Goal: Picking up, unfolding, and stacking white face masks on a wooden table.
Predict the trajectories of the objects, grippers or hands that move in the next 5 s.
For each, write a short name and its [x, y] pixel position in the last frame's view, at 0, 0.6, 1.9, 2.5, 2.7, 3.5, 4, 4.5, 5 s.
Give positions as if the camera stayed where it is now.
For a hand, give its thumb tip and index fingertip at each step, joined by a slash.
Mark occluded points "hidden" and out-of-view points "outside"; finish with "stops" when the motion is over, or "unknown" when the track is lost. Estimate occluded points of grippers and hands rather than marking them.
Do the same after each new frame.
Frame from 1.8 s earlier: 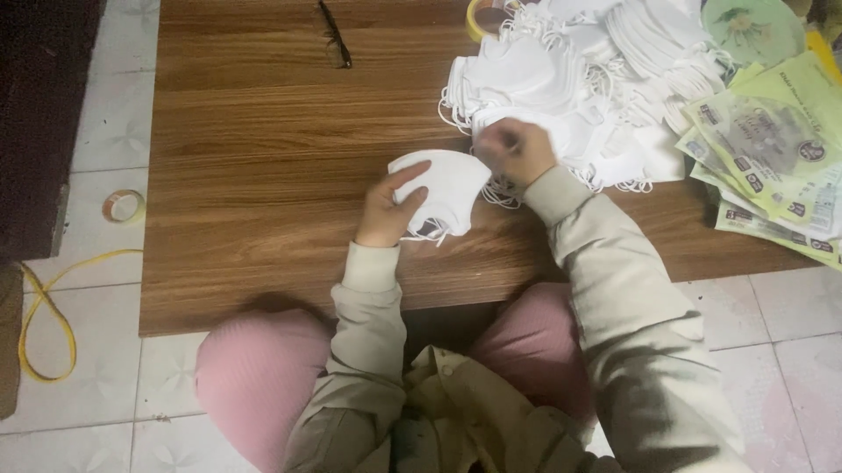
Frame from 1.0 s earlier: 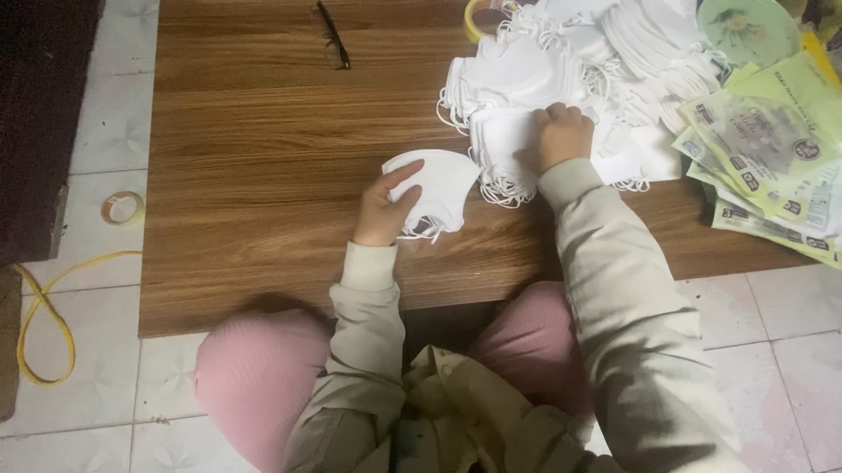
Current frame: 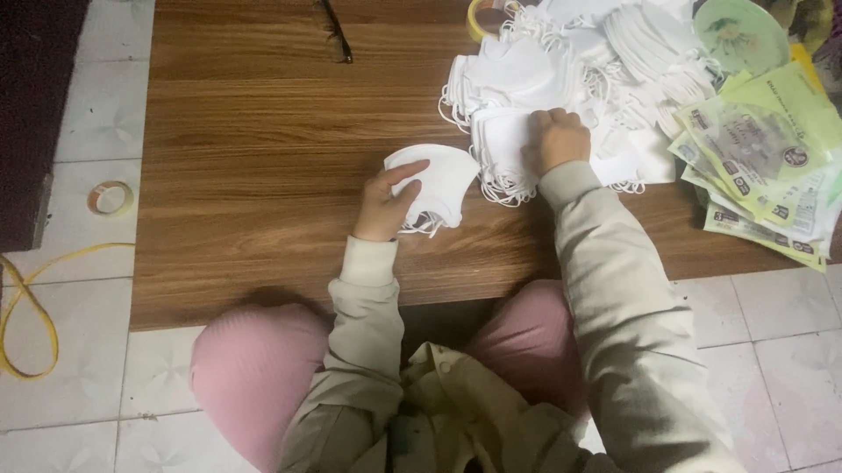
white face mask: hidden hidden hidden hidden hidden [505, 148] [506, 150] [506, 150] [514, 129]
left hand: [421, 186]/[425, 165] [419, 186]/[424, 167] [414, 166]/[421, 179] [414, 168]/[419, 179] [413, 168]/[418, 179] [405, 168]/[410, 177] [405, 167]/[410, 176] [404, 169]/[409, 176] [398, 164]/[405, 173]
right hand: [531, 149]/[536, 120] [531, 147]/[537, 125] [525, 148]/[535, 114] [536, 144]/[541, 131] [541, 138]/[541, 133] [539, 147]/[541, 133] [533, 153]/[537, 137] [535, 156]/[537, 133] [536, 125]/[543, 114]

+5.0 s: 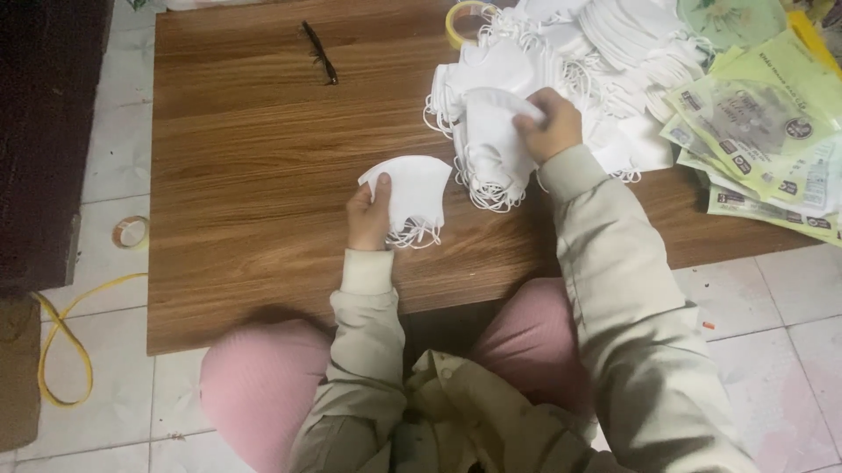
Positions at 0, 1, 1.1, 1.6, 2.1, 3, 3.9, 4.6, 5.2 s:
stack of white face masks: [410, 196] [426, 196] [425, 196] [426, 198] [426, 200] [411, 195] [429, 207] stops
white face mask: [497, 127] [428, 188] [428, 188] [429, 190] hidden hidden hidden hidden hidden
white face mask: hidden hidden hidden hidden [491, 147] [484, 131] [438, 200] hidden hidden
left hand: [383, 175]/[392, 183] [393, 177]/[408, 187] [395, 178]/[410, 188] [396, 175]/[409, 187] [394, 177]/[406, 187] [390, 175]/[397, 180] [405, 179]/[414, 192] [396, 178]/[407, 187] [398, 180]/[408, 189]
right hand: [519, 121]/[525, 109] [449, 174]/[451, 168] [448, 174]/[451, 169] [448, 170]/[449, 166] [500, 160]/[516, 124] [513, 114]/[516, 104] [449, 178]/[449, 171] [505, 161]/[518, 121] [505, 162]/[521, 126]

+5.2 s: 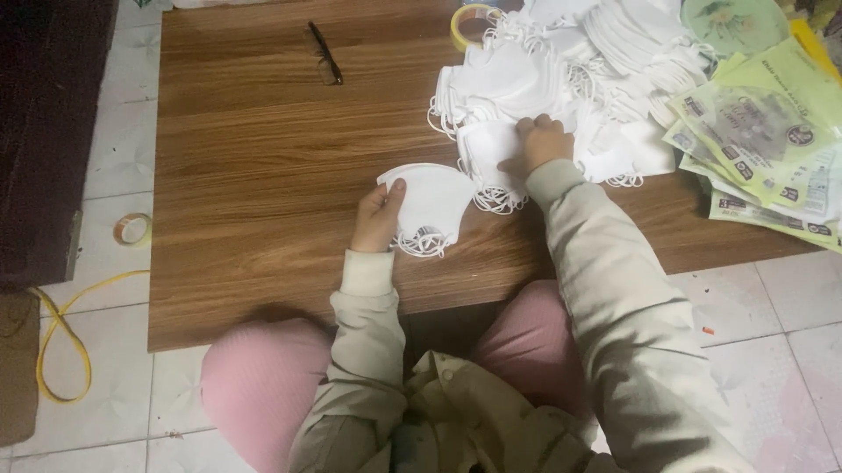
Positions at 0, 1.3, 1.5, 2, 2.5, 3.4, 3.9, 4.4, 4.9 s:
white face mask: [492, 148] [493, 150] [492, 150] [493, 149] [489, 147] [451, 195] [448, 204] [446, 204] hidden
left hand: [399, 181]/[409, 190] [405, 184]/[413, 191] [406, 185]/[413, 191] [408, 184]/[412, 187] [399, 177]/[402, 174] [398, 174]/[413, 172] [414, 175]/[432, 188] [421, 182]/[431, 186] [386, 175]/[396, 175]
right hand: [506, 165]/[522, 130] [516, 154]/[523, 135] [511, 158]/[520, 139] [510, 145]/[511, 126] [504, 151]/[496, 131] [454, 176]/[456, 170] [448, 186]/[452, 184] [446, 188]/[448, 183] [500, 167]/[510, 130]

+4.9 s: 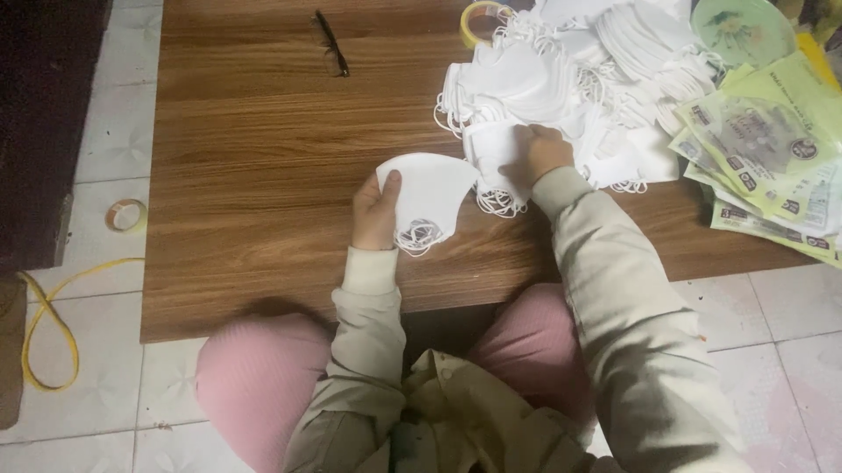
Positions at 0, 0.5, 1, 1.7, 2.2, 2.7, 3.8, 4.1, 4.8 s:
stack of white face masks: [426, 197] [427, 198] [419, 196] [429, 203] [432, 203] [312, 184] [416, 194] stops
white face mask: [497, 151] [496, 152] [505, 130] [440, 194] [435, 196] hidden hidden hidden hidden
small bunch of white face masks: hidden hidden hidden hidden hidden [414, 203] [508, 158] stops
left hand: [393, 172]/[403, 173] [392, 173]/[400, 174] [388, 172]/[394, 172] [393, 171]/[412, 170] [415, 179]/[419, 177] [292, 179]/[310, 139] [389, 175]/[386, 169] [391, 175]/[391, 169] [394, 176]/[394, 171]
right hand: [505, 169]/[516, 132] [505, 169]/[520, 135] [516, 132]/[527, 117] [442, 195]/[446, 172] [437, 194]/[445, 172] [422, 195]/[425, 167] [536, 157]/[538, 123] [538, 145]/[537, 128] [545, 146]/[545, 132]

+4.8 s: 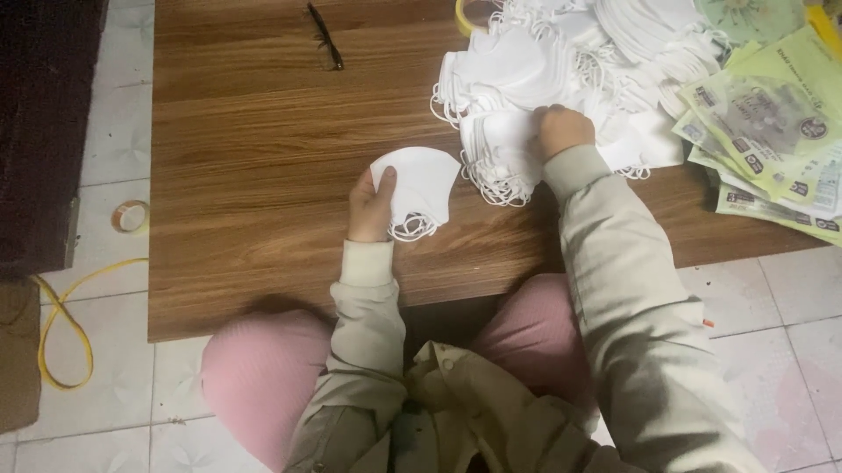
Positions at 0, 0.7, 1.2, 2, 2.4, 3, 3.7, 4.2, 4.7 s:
white face mask: hidden [509, 136] [509, 137] [510, 121] [453, 177] [441, 191] [432, 187] hidden hidden
left hand: [389, 169]/[389, 164] [391, 169]/[391, 163] [391, 171]/[393, 165] [391, 172]/[394, 166] [390, 169]/[397, 166] [394, 169]/[411, 167] [412, 177]/[396, 147] [405, 179]/[395, 148] [414, 186]/[401, 150]
right hand: [543, 132]/[543, 118] [542, 126]/[539, 116] [543, 122]/[543, 120] [537, 105]/[539, 97] [462, 150]/[461, 140] [447, 166]/[450, 163] [441, 181]/[442, 165] [509, 133]/[515, 111] [521, 146]/[530, 110]

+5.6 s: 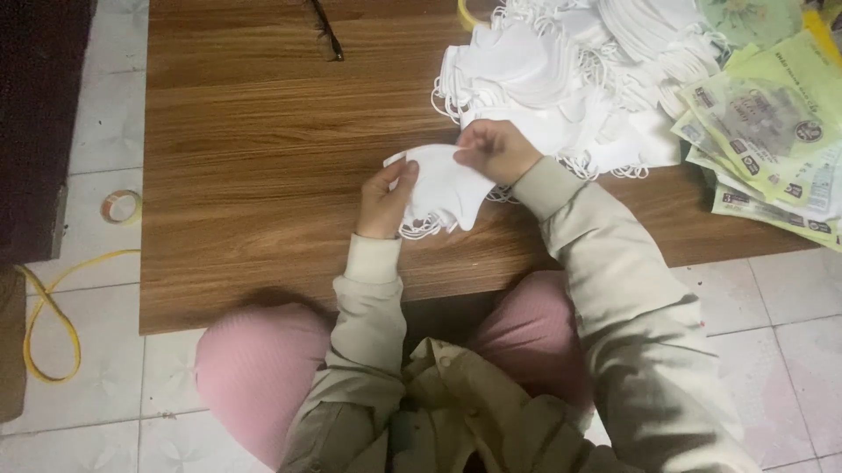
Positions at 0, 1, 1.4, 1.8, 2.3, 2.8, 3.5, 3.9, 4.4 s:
white face mask: hidden [498, 141] [498, 141] [497, 144] [506, 137] [450, 168] [437, 182] hidden hidden
left hand: [412, 168]/[411, 160] [394, 167]/[395, 163] [393, 168]/[394, 164] [392, 168]/[393, 164] [388, 166]/[390, 163] [394, 162]/[401, 161] [410, 168]/[410, 163] [388, 163]/[389, 156] [384, 162]/[387, 158]
right hand: [459, 158]/[459, 151] [520, 149]/[529, 116] [523, 151]/[532, 127] [520, 154]/[526, 140] [521, 128]/[526, 114] [461, 156]/[463, 147] [447, 171]/[449, 162] [508, 131]/[510, 117] [511, 149]/[525, 120]

